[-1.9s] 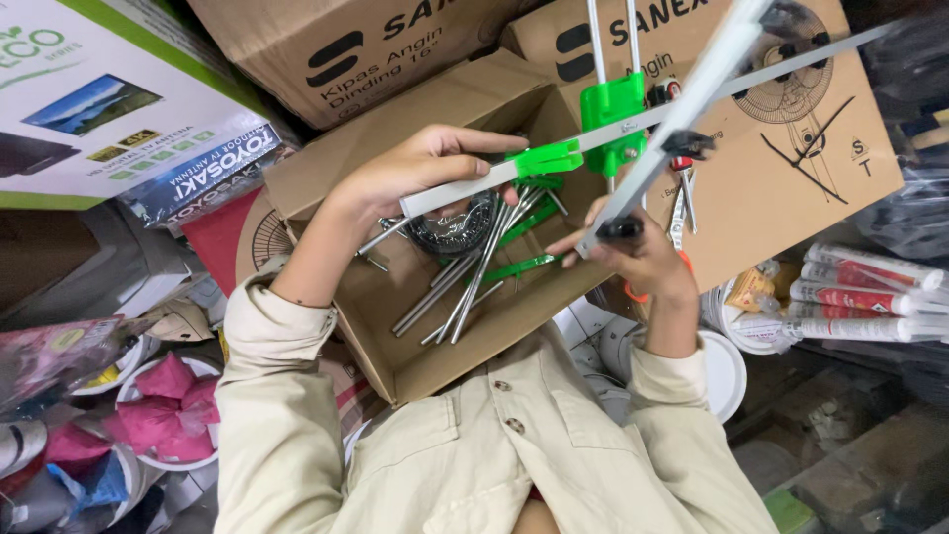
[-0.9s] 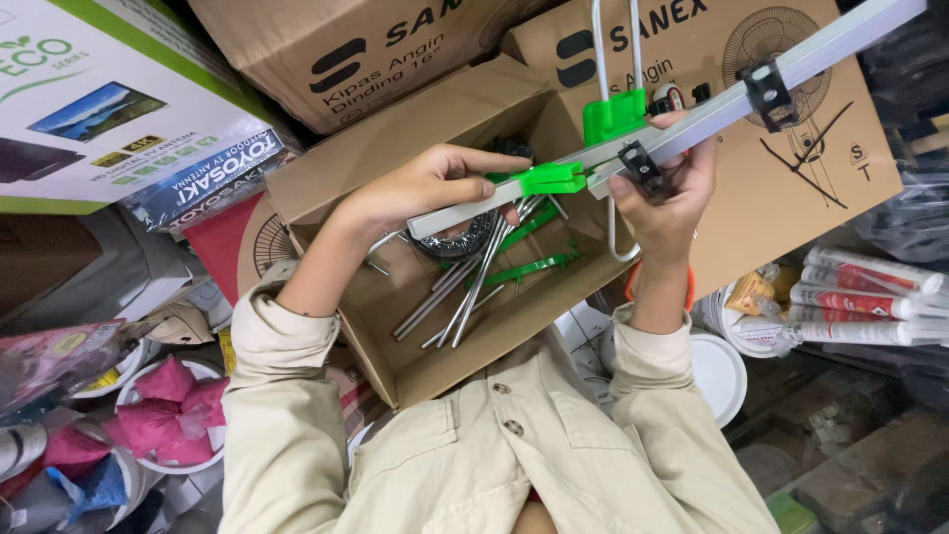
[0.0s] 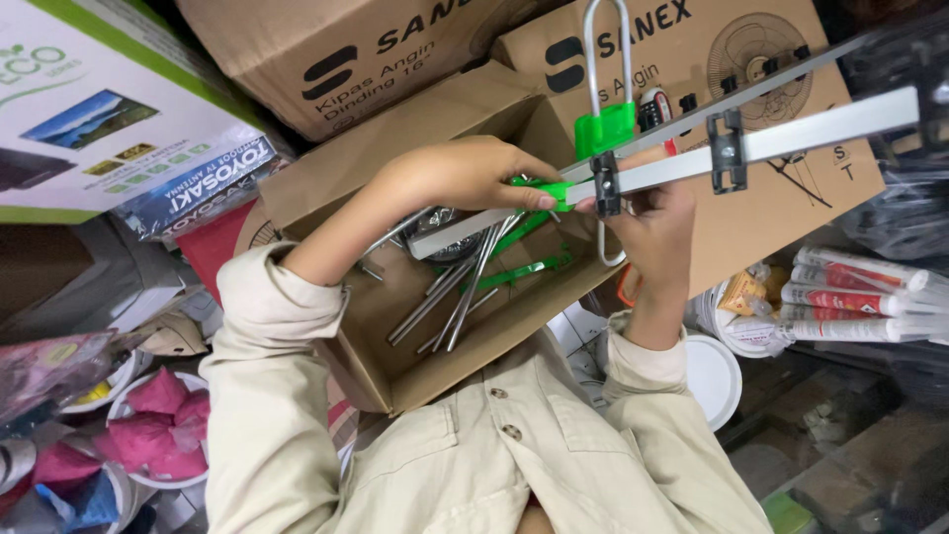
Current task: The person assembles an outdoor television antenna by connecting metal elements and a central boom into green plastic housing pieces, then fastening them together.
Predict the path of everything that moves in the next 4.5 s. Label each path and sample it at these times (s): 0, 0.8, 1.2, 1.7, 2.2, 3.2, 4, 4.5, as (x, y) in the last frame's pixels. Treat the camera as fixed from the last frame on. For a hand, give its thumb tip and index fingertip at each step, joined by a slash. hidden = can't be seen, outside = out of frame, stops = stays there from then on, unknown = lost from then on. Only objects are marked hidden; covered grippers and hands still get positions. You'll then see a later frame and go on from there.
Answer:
antenna boom with green housings and metal loop: (611, 153) (612, 152) (608, 154) (616, 152) (611, 151) (607, 149) (602, 127) (600, 121)
short aluminium bar with black clips: (730, 151) (739, 188) (733, 203) (733, 199) (738, 184) (734, 197) (709, 94) (709, 108)
left hand: (552, 211)/(569, 187) (545, 190)/(555, 184) (543, 188)/(557, 178) (544, 196)/(558, 186) (543, 191)/(558, 179) (539, 182)/(557, 168) (533, 163)/(547, 149) (526, 155)/(544, 144)
right hand: (587, 200)/(615, 176) (581, 195)/(610, 180) (580, 196)/(588, 196) (574, 209)/(597, 191) (583, 193)/(612, 177) (572, 188)/(594, 178) (595, 144)/(586, 131) (581, 153)/(581, 132)

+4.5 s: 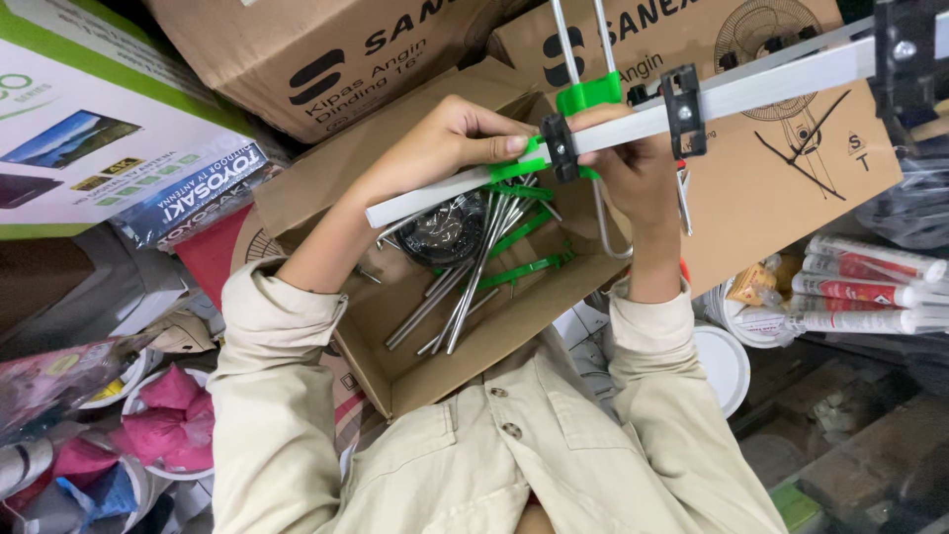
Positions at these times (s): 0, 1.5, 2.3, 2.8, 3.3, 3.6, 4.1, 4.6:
antenna boom with green housings and metal loop: (596, 113) (633, 71) (647, 133) (625, 172) (599, 188) (601, 170) (614, 156) (614, 146)
short aluminium bar with black clips: (709, 98) outside outside (590, 6) (549, 42) (512, 56) (505, 61) (502, 72)
left hand: (520, 150)/(540, 138) (557, 114)/(556, 60) (566, 198)/(575, 146) (544, 250)/(558, 175) (533, 211)/(534, 219) (513, 206)/(511, 224) (509, 210)/(507, 223) (505, 199)/(506, 213)
right hand: (578, 146)/(578, 124) (601, 50)/(600, 21) (604, 115)/(597, 72) (586, 158)/(575, 131) (552, 175)/(544, 138) (643, 176)/(659, 149) (521, 144)/(527, 87) (507, 138)/(502, 93)

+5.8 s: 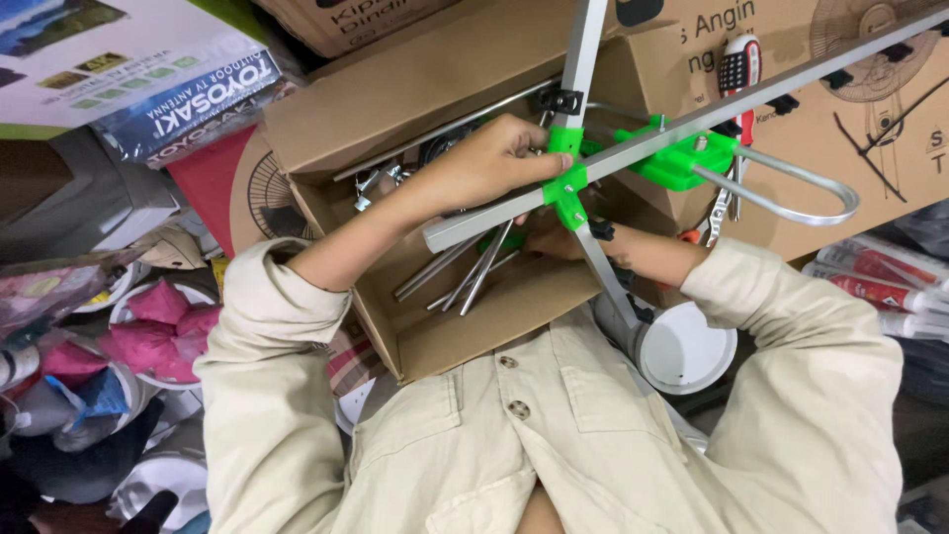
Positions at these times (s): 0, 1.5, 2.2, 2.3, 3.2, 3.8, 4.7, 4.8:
antenna boom with green housings and metal loop: (660, 135) (682, 117) (683, 114) (688, 111) (687, 118) (682, 144) (724, 123) (730, 119)
short aluminium bar with black clips: (587, 33) outside outside outside outside outside outside outside
small metal screw: hidden (586, 142) (567, 139) (567, 139) (570, 142) (591, 175) (797, 133) (826, 133)
left hand: (569, 162)/(566, 181) (557, 157)/(560, 169) (556, 160)/(558, 171) (557, 162)/(562, 170) (560, 163)/(572, 145) (579, 189)/(582, 175) (629, 151)/(652, 118) (658, 135)/(683, 105)
right hand: (532, 253)/(523, 245) (602, 152)/(613, 126) (583, 145)/(579, 128) (578, 146)/(576, 128) (575, 138)/(585, 126) (598, 176)/(600, 178) (837, 124)/(861, 155) (884, 106)/(905, 132)

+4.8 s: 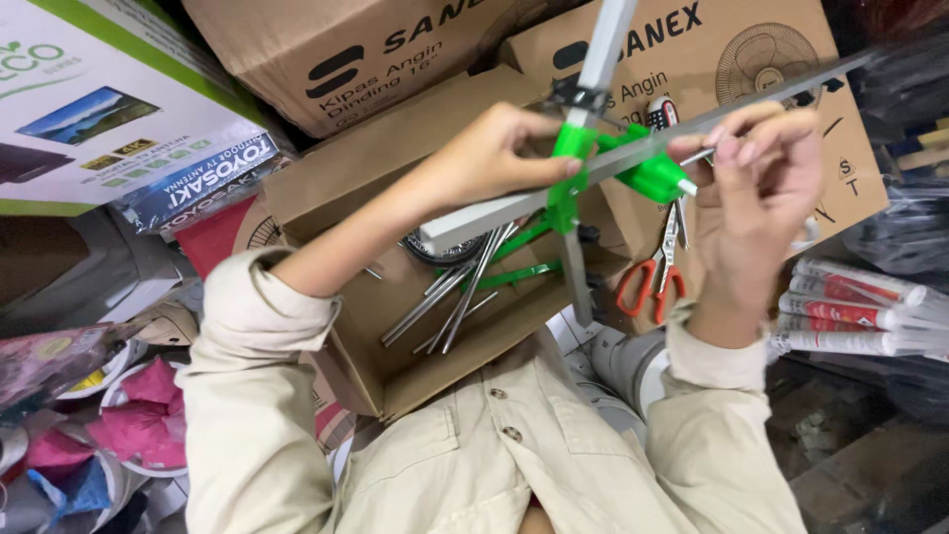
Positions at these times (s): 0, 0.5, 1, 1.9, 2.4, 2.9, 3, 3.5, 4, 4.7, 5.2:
antenna boom with green housings and metal loop: (630, 154) (698, 119) (620, 174) (644, 182) (670, 183) (602, 175) (598, 180) (587, 185) stops
short aluminium bar with black clips: (608, 33) (862, 62) (727, 230) (503, 164) (599, 58) (494, 74) (491, 81) (501, 78) (504, 83) (494, 88) (496, 90)
small metal screw: (695, 156) hidden hidden hidden hidden hidden hidden hidden hidden (539, 250) (532, 255)
left hand: (579, 170)/(598, 149) (655, 162)/(695, 112) (547, 256)/(547, 226) (547, 224)/(570, 249) (598, 227)/(632, 170) (519, 229)/(521, 188) (514, 243)/(524, 203) (508, 254)/(517, 201) stops
right hand: (726, 133)/(747, 149) (767, 167)/(760, 143) (589, 235)/(579, 204) (648, 265)/(638, 231) (621, 292)/(643, 263) (526, 301)/(535, 248) (524, 300)/(533, 250) (549, 277)/(539, 270) (524, 274)/(514, 272) (552, 256)/(554, 249) (546, 253)/(545, 251)

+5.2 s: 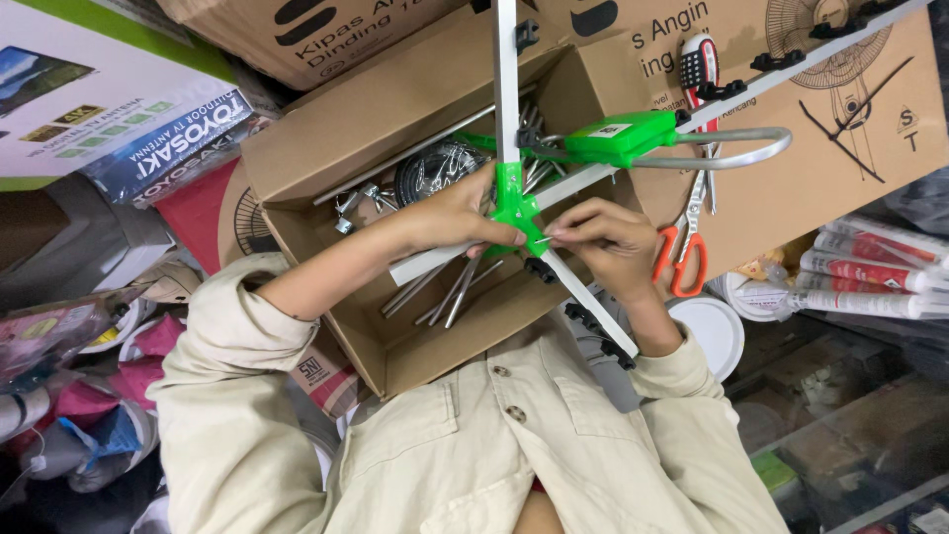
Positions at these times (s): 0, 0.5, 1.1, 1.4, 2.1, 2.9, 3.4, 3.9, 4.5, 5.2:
antenna boom with green housings and metal loop: (608, 166) (610, 168) (610, 168) (609, 170) (607, 165) (608, 172) (607, 166) (608, 166) (610, 159) (615, 142)
short aluminium bar with black clips: (506, 42) (512, 41) (508, 42) (513, 41) (502, 41) (513, 43) (498, 45) (499, 48) (493, 43) (480, 48)
left hand: (519, 243)/(529, 178) (517, 244)/(529, 178) (520, 241)/(527, 184) (518, 246)/(528, 179) (516, 241)/(523, 183) (520, 248)/(529, 185) (517, 242)/(522, 193) (519, 241)/(527, 189) (523, 240)/(527, 189) (520, 220)/(537, 184)
right hand: (558, 236)/(557, 235) (541, 252)/(546, 243) (544, 243)/(549, 234) (541, 248)/(545, 239) (548, 253)/(541, 236) (539, 251)/(534, 215) (541, 249)/(543, 235) (555, 243)/(550, 230) (550, 239)/(546, 227) (572, 231)/(558, 199)

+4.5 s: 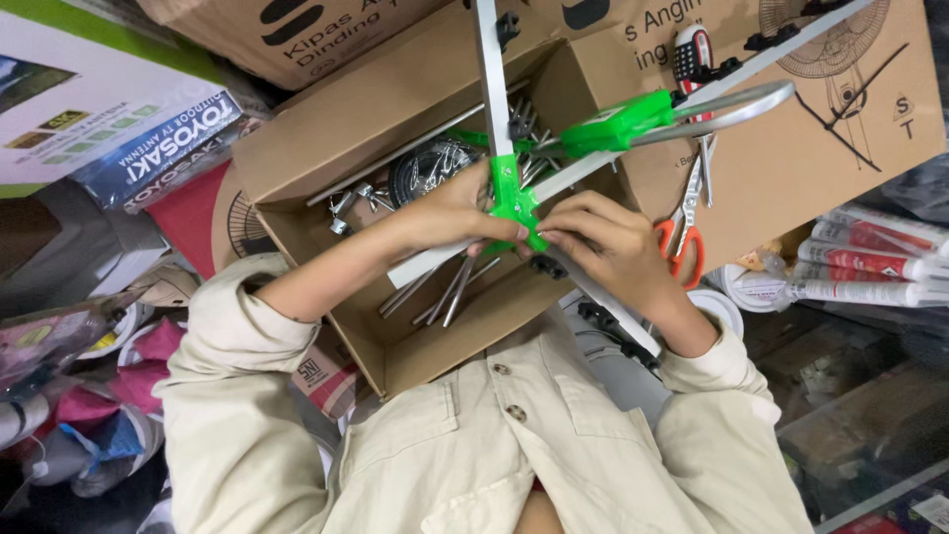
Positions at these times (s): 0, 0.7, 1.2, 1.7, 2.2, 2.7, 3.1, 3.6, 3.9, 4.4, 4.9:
antenna boom with green housings and metal loop: (608, 153) (613, 135) (617, 107) (627, 96) (631, 89) (638, 57) (634, 27) (634, 35) (628, 35) outside (622, 22)
short aluminium bar with black clips: (488, 36) (474, 41) (464, 44) (462, 42) (465, 42) hidden hidden hidden hidden hidden hidden
small metal screw: (538, 233) hidden hidden (554, 152) (561, 139) (558, 92) (546, 52) (545, 53) (546, 51) (538, 19) (538, 39)
left hand: (521, 236)/(525, 184) (517, 216)/(534, 180) (492, 130)/(525, 162) (531, 201)/(556, 141) (535, 187)/(553, 139) (538, 147)/(554, 84) (529, 108)/(539, 43) (526, 107)/(537, 41) (528, 111)/(537, 42) (524, 81)/(530, 7) (521, 101)/(536, 33)
right hand: (549, 234)/(544, 223) (571, 227)/(556, 195) (573, 237)/(571, 185) (586, 222)/(583, 167) (570, 178)/(585, 151) (581, 112)/(577, 91) (581, 73)/(571, 52) (563, 81)/(569, 55) (562, 81)/(565, 55) (562, 52)/(564, 21) (561, 68)/(565, 41)

